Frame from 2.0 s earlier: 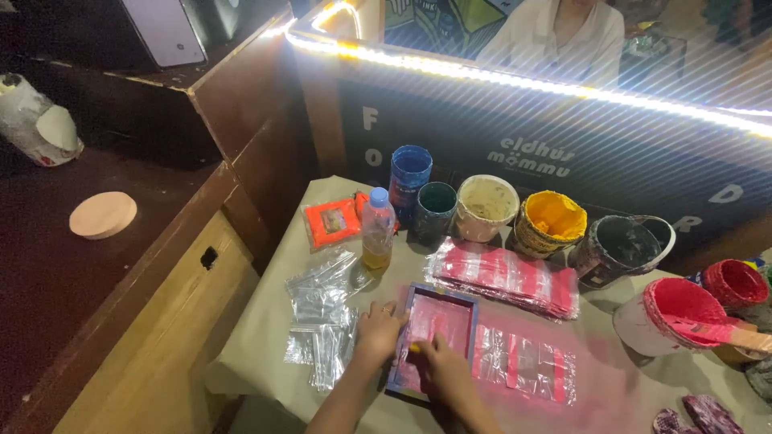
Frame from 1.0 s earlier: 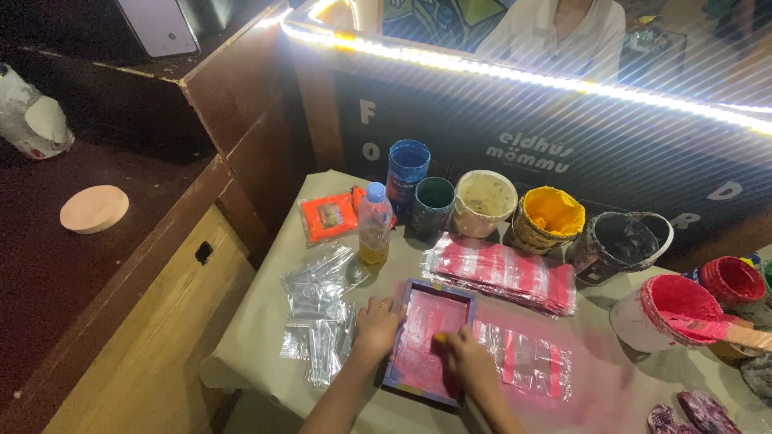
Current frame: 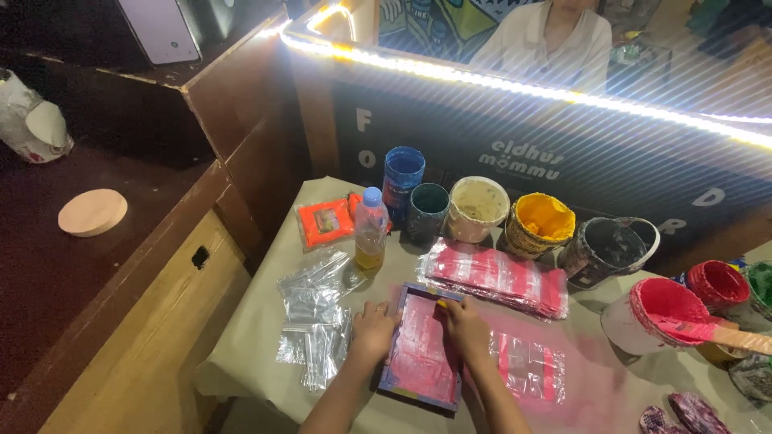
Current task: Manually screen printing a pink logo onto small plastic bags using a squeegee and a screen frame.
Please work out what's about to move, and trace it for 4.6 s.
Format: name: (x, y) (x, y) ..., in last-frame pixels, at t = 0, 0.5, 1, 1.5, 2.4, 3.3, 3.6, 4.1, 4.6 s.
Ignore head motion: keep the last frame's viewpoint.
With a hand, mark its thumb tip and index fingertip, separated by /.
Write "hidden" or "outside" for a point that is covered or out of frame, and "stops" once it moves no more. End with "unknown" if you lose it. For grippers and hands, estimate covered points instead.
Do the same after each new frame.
blue screen printing frame: (425, 346) (425, 346) (425, 346) (425, 346) (424, 344) (425, 345) (424, 346) (391, 337) (372, 334)
small yellow squeegee: (443, 305) (419, 345) (416, 337) (434, 294) (378, 287) stops
plastic bag strip with pink stripes: (504, 364) (504, 364) (504, 364) (504, 364) (492, 359) (492, 360) (493, 362) (490, 361) (483, 357)
left hand: (384, 352)/(401, 311) (385, 351)/(402, 310) (386, 352)/(403, 310) (384, 356)/(402, 309) (396, 333)/(390, 319) (397, 328)/(391, 320) (396, 329)/(391, 320) (363, 324)/(358, 317) (348, 321)/(335, 308)
right hand: (438, 309)/(443, 302) (414, 352)/(418, 345) (410, 345)/(415, 345) (438, 298)/(443, 280) (567, 363)/(567, 352) (566, 363)/(568, 362) (567, 364)/(566, 362) (568, 363)/(568, 361) (573, 363)/(569, 354)

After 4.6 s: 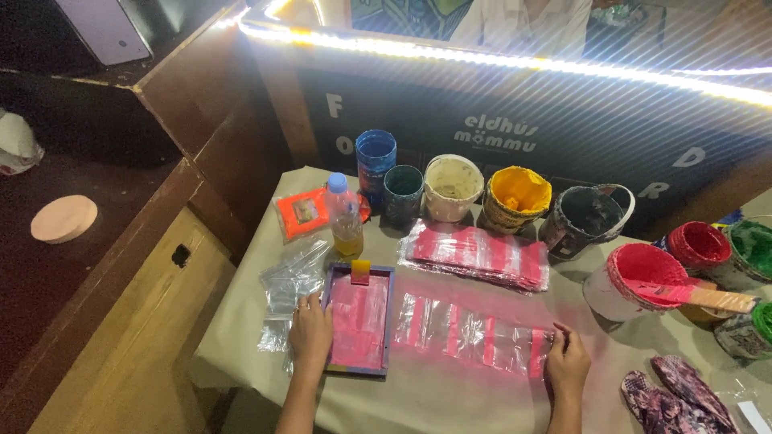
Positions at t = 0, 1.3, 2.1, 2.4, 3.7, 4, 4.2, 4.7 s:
plastic bag strip with pink stripes: (470, 334) (476, 312) (474, 298) (481, 258) (481, 257) (483, 255) (475, 258) (475, 258)
left hand: (331, 307)/(319, 295) (414, 271)/(412, 272) (416, 247)/(414, 243) (420, 221)/(418, 221) (417, 228)/(411, 227) (417, 225)/(411, 226) (400, 241)/(396, 240) (328, 311)/(319, 302)
right hand: (559, 334)/(555, 325) (557, 325)/(554, 322) (543, 309)/(550, 297) (558, 267)/(572, 254) (544, 262)/(559, 261) (559, 278)/(566, 274) (563, 293)/(568, 287) (576, 323)/(581, 318)

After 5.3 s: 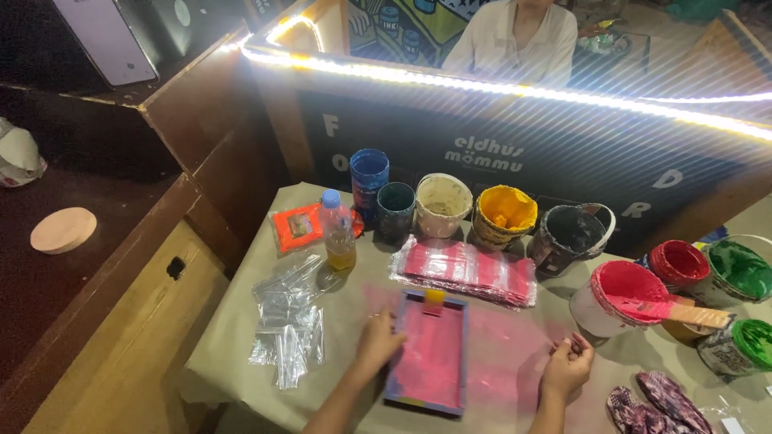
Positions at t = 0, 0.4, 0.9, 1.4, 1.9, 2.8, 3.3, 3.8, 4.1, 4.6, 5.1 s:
blue screen printing frame: (428, 352) (527, 368) (570, 373) stops
clear plastic bag strip: (293, 352) (293, 352) (293, 352) (293, 343) (340, 315) (438, 323) (438, 308) (491, 328) (506, 345) (462, 356) (452, 353)
clear plastic bag strip: hidden hidden hidden hidden hidden (431, 316) (427, 298) (360, 296) (309, 292) stops
left hand: (402, 336)/(395, 316) (490, 353)/(492, 337) (457, 337)/(465, 332) (324, 350)/(306, 317) (359, 301)/(355, 300) (421, 291)/(425, 290) (436, 304)/(416, 302) (340, 276)/(336, 270) (285, 281)/(270, 287) (393, 332)/(379, 318) (446, 339)/(450, 329)
right hand: (569, 341)/(575, 335) (576, 349)/(581, 342) (489, 333)/(492, 323) (518, 339)/(521, 328) (505, 332)/(506, 321) (463, 320)/(467, 306) (456, 322)/(466, 302) (510, 323)/(523, 314) (523, 333)/(532, 319) (483, 316)/(476, 312) (455, 323)/(459, 318)

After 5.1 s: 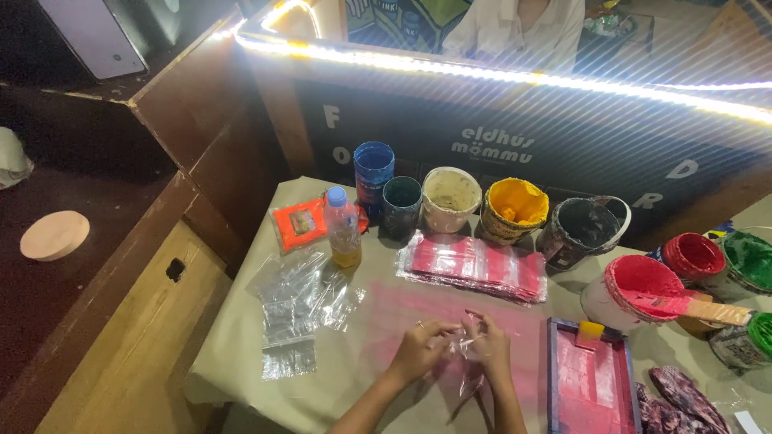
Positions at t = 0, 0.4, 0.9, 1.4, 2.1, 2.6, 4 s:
clear plastic bag strip: (462, 352) (439, 342) (425, 328) (434, 322) (438, 333) (442, 335) (445, 337)
left hand: (455, 339)/(459, 328) (404, 301)/(407, 302) (375, 294)/(376, 297) (373, 289)/(374, 285) (375, 324)/(372, 335) (377, 331)/(368, 326) (418, 333)/(416, 304)
right hand: (463, 320)/(467, 314) (456, 345)/(458, 320) (480, 345)/(478, 324) (490, 335)/(494, 313) (507, 328)/(525, 309) (518, 329)/(532, 306) (556, 351)/(557, 333)

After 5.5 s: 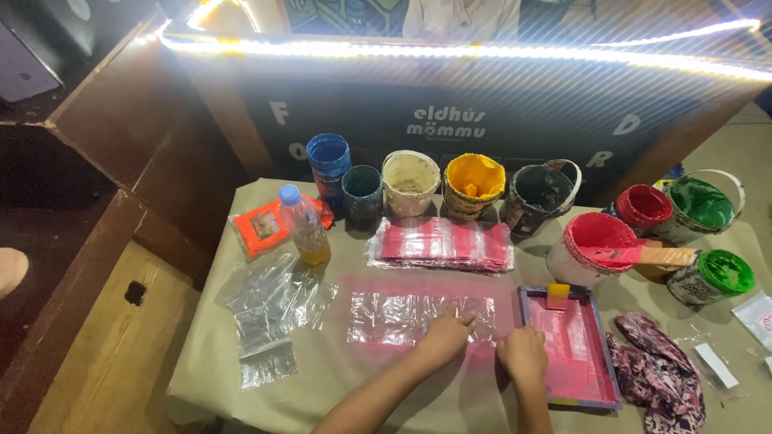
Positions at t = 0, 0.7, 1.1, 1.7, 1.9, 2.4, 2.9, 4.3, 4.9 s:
blue screen printing frame: (568, 346) (568, 346) (568, 346) (568, 346) (568, 346) (562, 344) (561, 346) (477, 330) (478, 329)
small yellow squeegee: (557, 295) (557, 295) (557, 295) (557, 295) (557, 295) (557, 295) (557, 295) (557, 295) (471, 282)
clear plastic bag strip: (422, 319) (415, 320) (410, 322) (406, 323) (408, 326) (413, 310) stops
left hand: (456, 335)/(475, 322) (462, 334)/(476, 323) (463, 333)/(473, 324) (458, 338)/(477, 320) (465, 339)/(479, 317) (497, 361)/(496, 325) (530, 364)/(522, 331) (444, 349)/(440, 321) (450, 361)/(444, 302)
right hand: (500, 340)/(512, 345) (501, 336)/(489, 325) (500, 327)/(495, 323) (502, 322)/(495, 315) (514, 324)/(506, 307) (599, 335)/(599, 315) (609, 336)/(607, 322) (517, 321)/(515, 302) (486, 284)/(472, 263)

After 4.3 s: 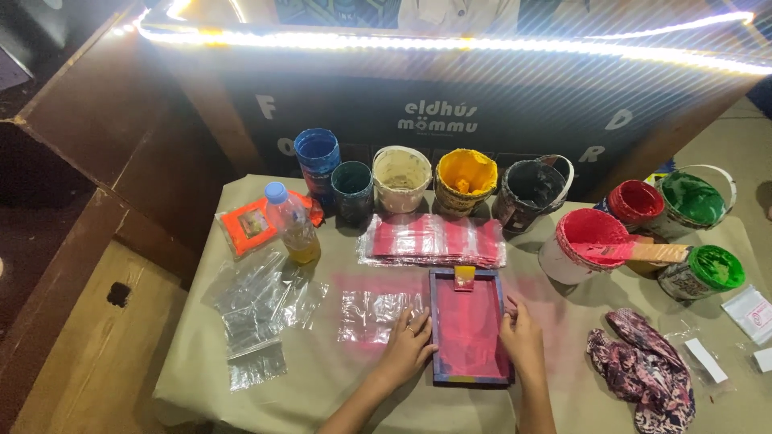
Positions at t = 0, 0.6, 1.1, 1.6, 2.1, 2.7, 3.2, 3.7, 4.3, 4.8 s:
small yellow squeegee: (464, 278) (464, 278) (468, 295) (477, 360) (470, 296) (480, 335) (460, 310) (483, 326) (472, 313) (477, 324)
left hand: (436, 346)/(432, 318) (442, 358)/(436, 299) (442, 367)/(438, 301) stops
right hand: (509, 317)/(508, 298) (479, 280)/(465, 260) (473, 302)/(475, 294) (492, 371)/(481, 356) (473, 299)/(472, 297) (479, 343)/(484, 336) (466, 318)/(462, 309) (485, 335)/(486, 330) (475, 322)/(472, 311) (481, 334)/(478, 325)

